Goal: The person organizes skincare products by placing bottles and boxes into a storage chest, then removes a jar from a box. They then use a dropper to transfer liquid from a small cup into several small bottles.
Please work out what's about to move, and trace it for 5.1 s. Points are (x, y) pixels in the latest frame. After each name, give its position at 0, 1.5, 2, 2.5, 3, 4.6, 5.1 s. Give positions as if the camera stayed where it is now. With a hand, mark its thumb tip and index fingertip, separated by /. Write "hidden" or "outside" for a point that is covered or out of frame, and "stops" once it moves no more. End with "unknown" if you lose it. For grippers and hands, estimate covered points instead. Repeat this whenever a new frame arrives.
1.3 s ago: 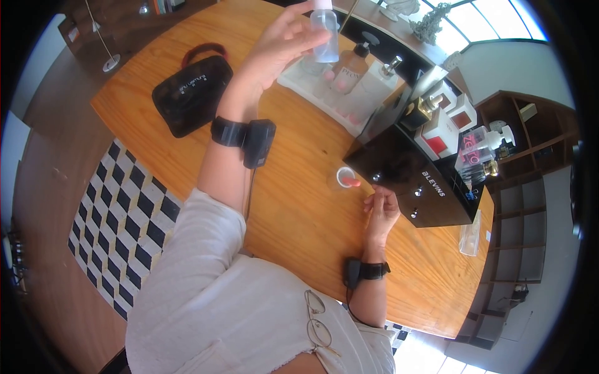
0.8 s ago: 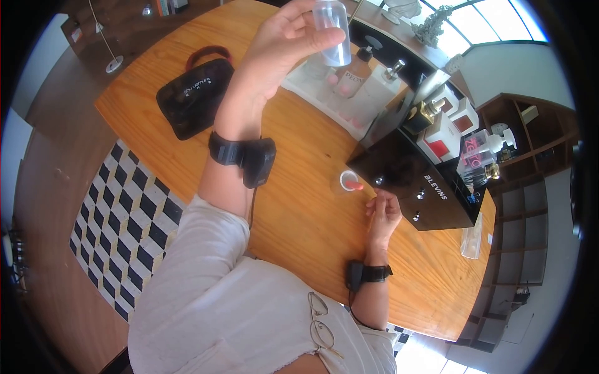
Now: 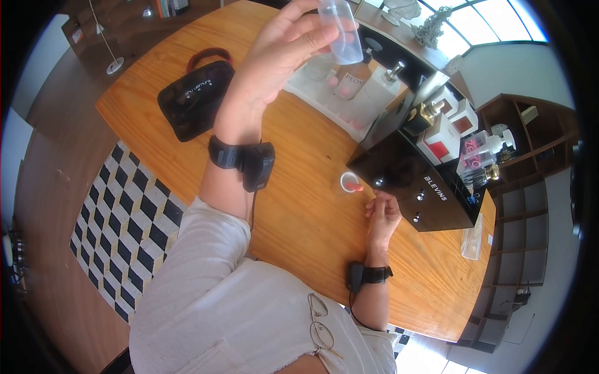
small clear bottle with pink cap: (340, 25) (317, 22) (329, 22) (326, 18) (331, 27) (313, 40) (309, 39)
left hand: (336, 25)/(335, 7) (319, 30)/(305, 0) (327, 32)/outside (327, 25)/outside (334, 32)/(316, 2) (317, 49)/(304, 15) (317, 48)/(298, 16)

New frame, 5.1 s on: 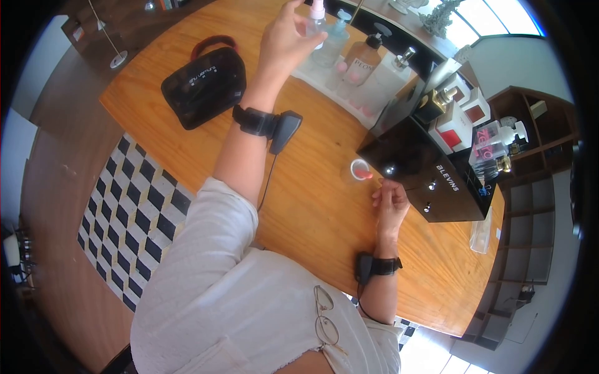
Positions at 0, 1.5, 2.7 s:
small clear bottle with pink cap: (315, 22) (315, 34) (332, 130)
left hand: (325, 32)/outside (321, 35)/(315, 3) (334, 121)/(336, 93)
right hand: (386, 181)/(380, 182) (384, 180)/(379, 179) (403, 180)/(395, 176)

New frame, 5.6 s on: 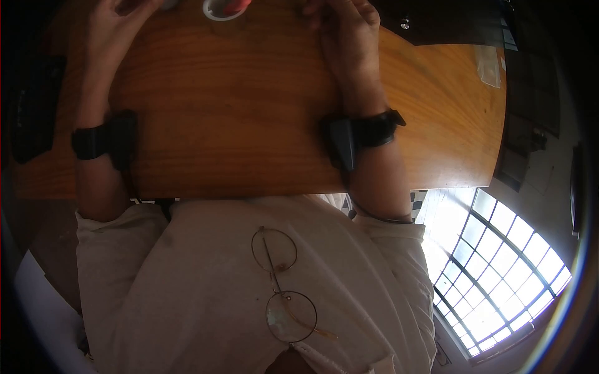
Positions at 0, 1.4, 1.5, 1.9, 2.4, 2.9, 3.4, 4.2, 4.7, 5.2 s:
small clear bottle with pink cap: (169, 3) (170, 3) (170, 3) outside outside outside stops
left hand: outside outside outside outside (167, 2)/outside outside outside stops

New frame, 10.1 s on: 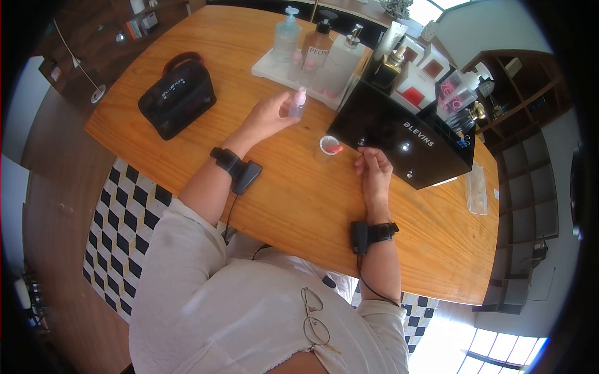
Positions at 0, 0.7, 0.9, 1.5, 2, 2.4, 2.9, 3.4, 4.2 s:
small clear bottle with pink cap: (298, 104) (292, 73) (276, 50) (286, 57) stops
light blue pump bottle: (286, 38) (286, 38) (286, 38) (286, 38) (286, 38) (287, 36) (291, 39) outside outside
left hand: (298, 119)/(295, 102) (296, 90)/(289, 70) (281, 66)/(274, 49) (278, 64)/(278, 44) (277, 29)/(268, 15) (287, 42)/(274, 23) (292, 52)/(287, 37) outside outside

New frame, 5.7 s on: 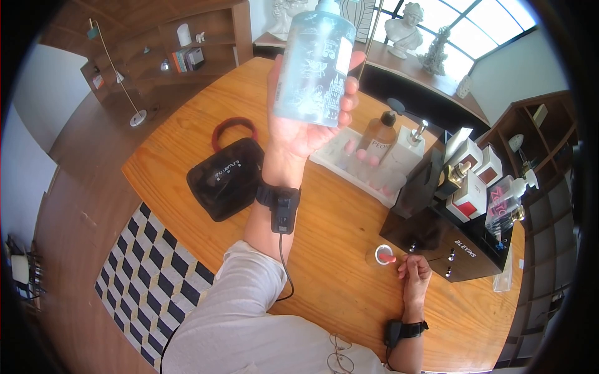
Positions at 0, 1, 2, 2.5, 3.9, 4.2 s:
light blue pump bottle: (314, 66) (312, 63) (316, 64) (315, 70) (331, 88) (335, 108)
left hand: (272, 54)/(362, 58) (292, 59)/(314, 58) (298, 58)/(317, 57) (297, 59)/(321, 60) (348, 98)/(325, 72) (348, 123)/(330, 96)

